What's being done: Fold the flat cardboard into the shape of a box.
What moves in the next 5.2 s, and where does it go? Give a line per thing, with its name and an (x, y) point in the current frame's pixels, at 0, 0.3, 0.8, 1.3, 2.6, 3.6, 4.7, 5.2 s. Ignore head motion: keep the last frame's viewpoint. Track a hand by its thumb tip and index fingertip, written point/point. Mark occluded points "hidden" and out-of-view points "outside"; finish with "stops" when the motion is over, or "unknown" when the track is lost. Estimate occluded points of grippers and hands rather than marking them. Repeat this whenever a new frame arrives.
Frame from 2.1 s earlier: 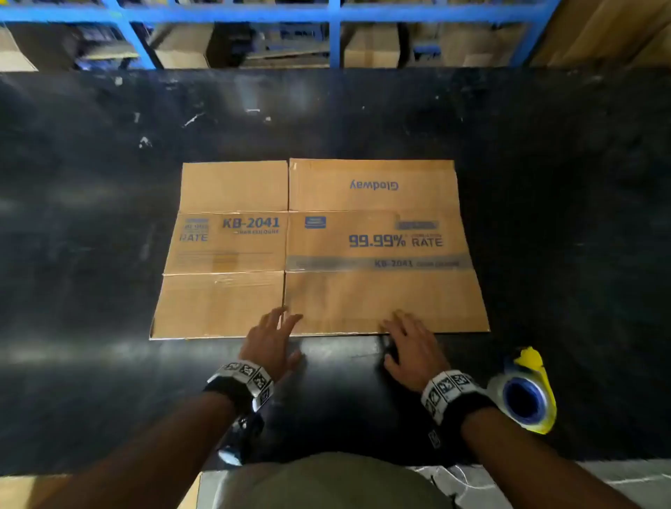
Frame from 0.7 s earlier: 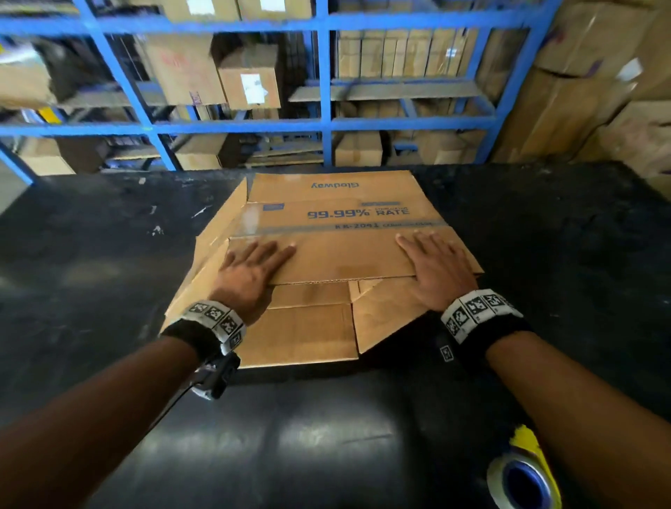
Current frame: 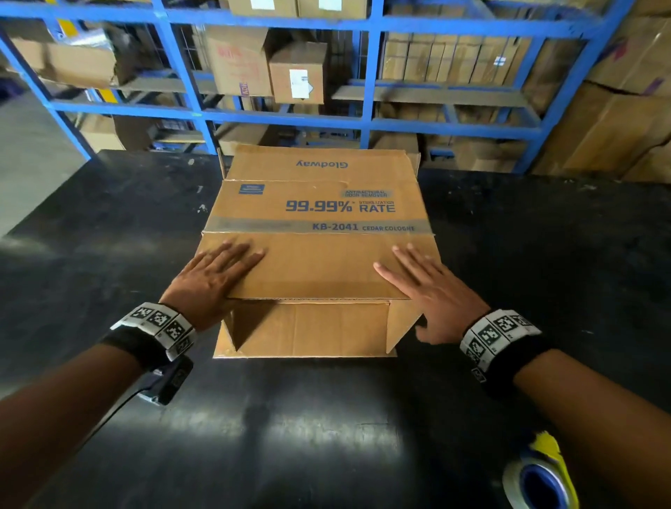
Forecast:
brown cardboard box: (320, 244) (308, 242) (302, 241) (305, 242) (314, 245) (317, 166) (303, 232) (265, 252)
left hand: (246, 299)/(259, 248) (218, 311)/(242, 252) (218, 287)/(234, 244) (244, 310)/(242, 251) (245, 354)/(232, 332) (210, 216)/(198, 233) (200, 291)/(199, 274) (145, 273)/(156, 276)
right hand: (420, 326)/(382, 261) (410, 301)/(372, 260) (374, 292)/(364, 257) (363, 310)/(367, 257) (373, 349)/(386, 334) (406, 215)/(429, 239) (373, 264)/(394, 243) (340, 284)/(346, 282)

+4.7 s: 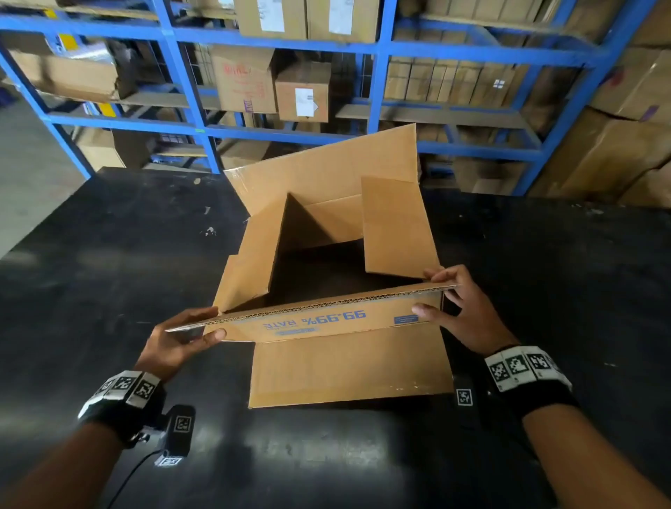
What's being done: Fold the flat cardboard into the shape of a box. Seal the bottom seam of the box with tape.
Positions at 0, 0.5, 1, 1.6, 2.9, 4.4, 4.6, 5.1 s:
brown cardboard box: (330, 268) (283, 283) (291, 278) (304, 291) (345, 320) (347, 321) (349, 327) (359, 338)
left hand: (226, 335)/(221, 313) (168, 317)/(175, 316) (183, 274)/(178, 292) (232, 301)/(196, 293) (312, 346)/(296, 310) (372, 347)/(366, 311) (371, 343)/(365, 310) (373, 352)/(368, 318)
right hand: (415, 310)/(432, 285) (372, 324)/(376, 321) (383, 283)/(382, 289) (375, 300)/(401, 300) (403, 270)/(426, 218) (406, 338)/(404, 308) (488, 399)/(503, 368) outside

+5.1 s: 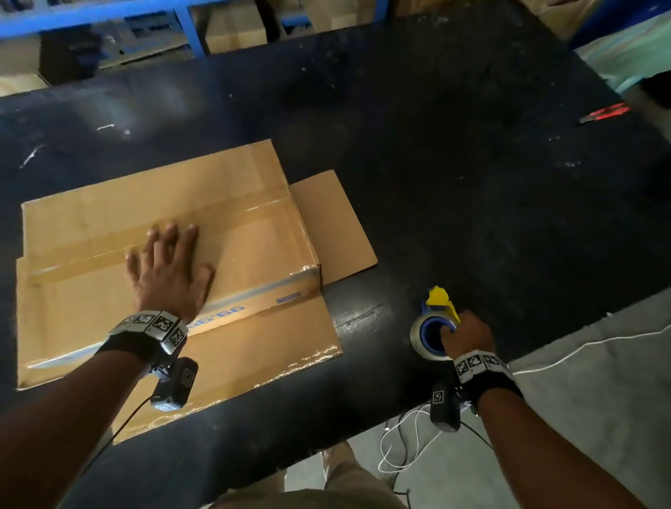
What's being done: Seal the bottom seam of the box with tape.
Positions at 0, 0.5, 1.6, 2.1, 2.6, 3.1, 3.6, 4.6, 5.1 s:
brown cardboard box: (168, 257) (173, 274) (161, 271) (153, 274) (153, 274) (153, 274) (153, 274) (133, 273) (103, 276)
yellow and blue tape dispenser: (435, 325) (367, 223) (18, 237) outside outside outside outside stops
left hand: (206, 263)/(191, 229) (217, 290)/(200, 251) (115, 313)/(88, 277) (7, 283)/(6, 263) (16, 271)/(9, 250) (7, 269)/outside outside (39, 304)/(32, 297) (63, 326)/(46, 262)
right hand: (442, 330)/(455, 329) (378, 224)/(392, 197) (96, 251)/(109, 212) (52, 274)/(73, 233) (47, 275)/(71, 233) (15, 287)/(24, 240) (37, 292)/(52, 249) (34, 295)/(54, 253) (50, 289)/(14, 259)

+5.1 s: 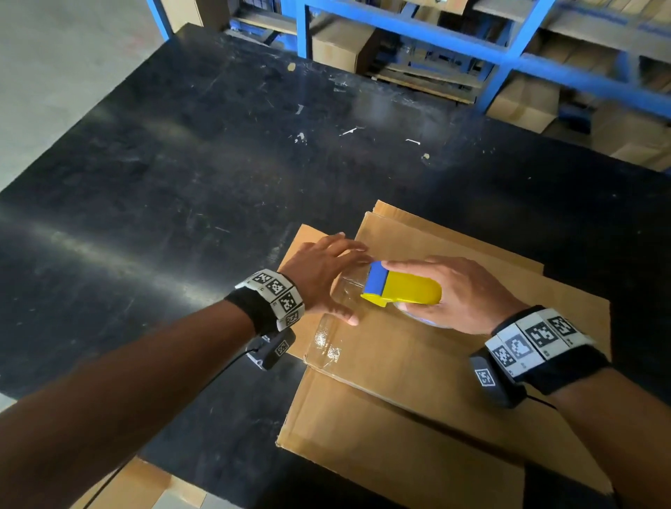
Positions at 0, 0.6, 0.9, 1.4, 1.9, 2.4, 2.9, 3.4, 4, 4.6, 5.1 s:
brown cardboard box: (456, 336) (478, 349) (494, 358) (487, 354) (466, 343) (486, 350) (490, 349) (469, 351) stops
yellow and blue tape dispenser: (402, 289) (555, 346) (564, 351) (661, 387) outside (650, 401) outside outside outside outside outside
left hand: (361, 323)/(371, 256) (363, 326)/(376, 260) (477, 368)/(489, 290) (488, 378)/(506, 303) (487, 379)/(505, 303) (606, 435)/(638, 406) (657, 394)/(665, 376) outside outside (658, 310)/outside (600, 280)/(625, 275)
right hand: (402, 308)/(387, 260) (555, 373)/(540, 310) (565, 373)/(548, 315) (660, 414)/(634, 347) outside (652, 415)/(621, 377) outside outside outside outside (640, 402)/outside

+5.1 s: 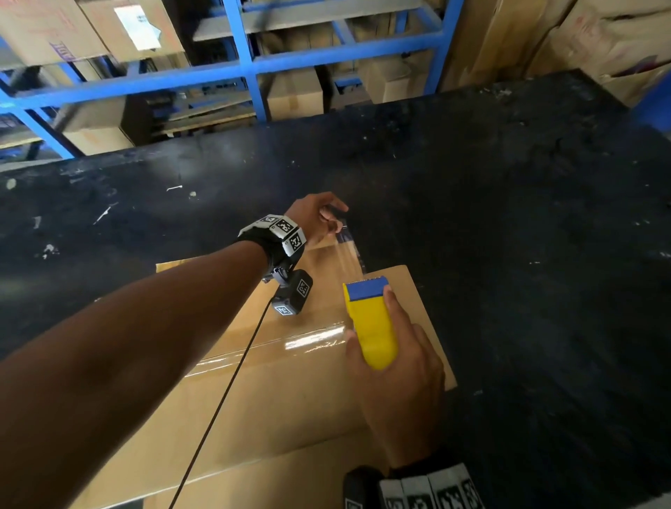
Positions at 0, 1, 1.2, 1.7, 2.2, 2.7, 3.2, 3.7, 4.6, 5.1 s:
brown cardboard box: (241, 373) (238, 366) (231, 367) (231, 372) (232, 375) (233, 388) (232, 373) (248, 376) (318, 354) (318, 354)
yellow and blue tape dispenser: (370, 321) (367, 315) (367, 315) (369, 332) outside (406, 484) outside outside outside outside
left hand: (330, 231)/(345, 214) (335, 239)/(346, 232) (325, 265)/(333, 247) (319, 437)/(331, 329) (324, 445)/(331, 330) (360, 463)/(366, 353) (392, 429)/(392, 362) (170, 428)/(147, 385) (143, 436)/(154, 425) (163, 429)/(177, 402)
right hand: (346, 336)/(391, 288) (348, 325)/(390, 283) (348, 326)/(389, 283) (355, 343)/(393, 296) outside/(458, 482) (397, 507)/(426, 445) outside/(420, 499) outside/(402, 473) outside/(214, 468) outside/(180, 465)

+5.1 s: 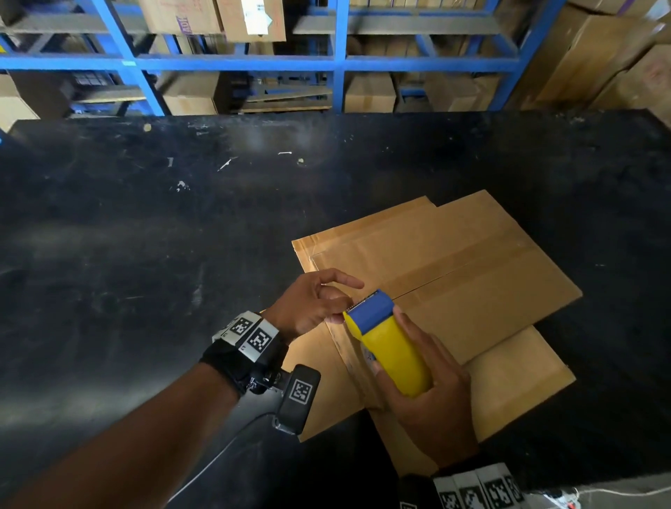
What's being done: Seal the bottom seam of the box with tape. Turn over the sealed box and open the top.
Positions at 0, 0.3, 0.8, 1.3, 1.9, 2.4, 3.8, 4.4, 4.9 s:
brown cardboard box: (435, 292) (435, 292) (435, 292) (435, 292) (437, 294) (438, 297) (432, 299) (388, 279) (386, 274)
yellow and blue tape dispenser: (386, 342) (372, 324) (364, 307) (360, 307) (361, 315) (400, 383) (449, 459) (503, 424) (542, 382)
left hand: (350, 305)/(359, 290) (343, 272)/(344, 252) (317, 228)/(315, 214) (322, 249)/(321, 238) (317, 257)/(331, 253) (321, 261)/(335, 256) (404, 419)/(425, 380) (321, 353)/(336, 308) (483, 351)/(488, 307)
right hand: (374, 365)/(403, 311) (359, 347)/(390, 293) (351, 326)/(380, 277) (349, 327)/(379, 279) (350, 330)/(374, 288) (391, 405)/(414, 350) (442, 461)/(458, 419) (508, 436)/(528, 413) (555, 391)/(555, 386)

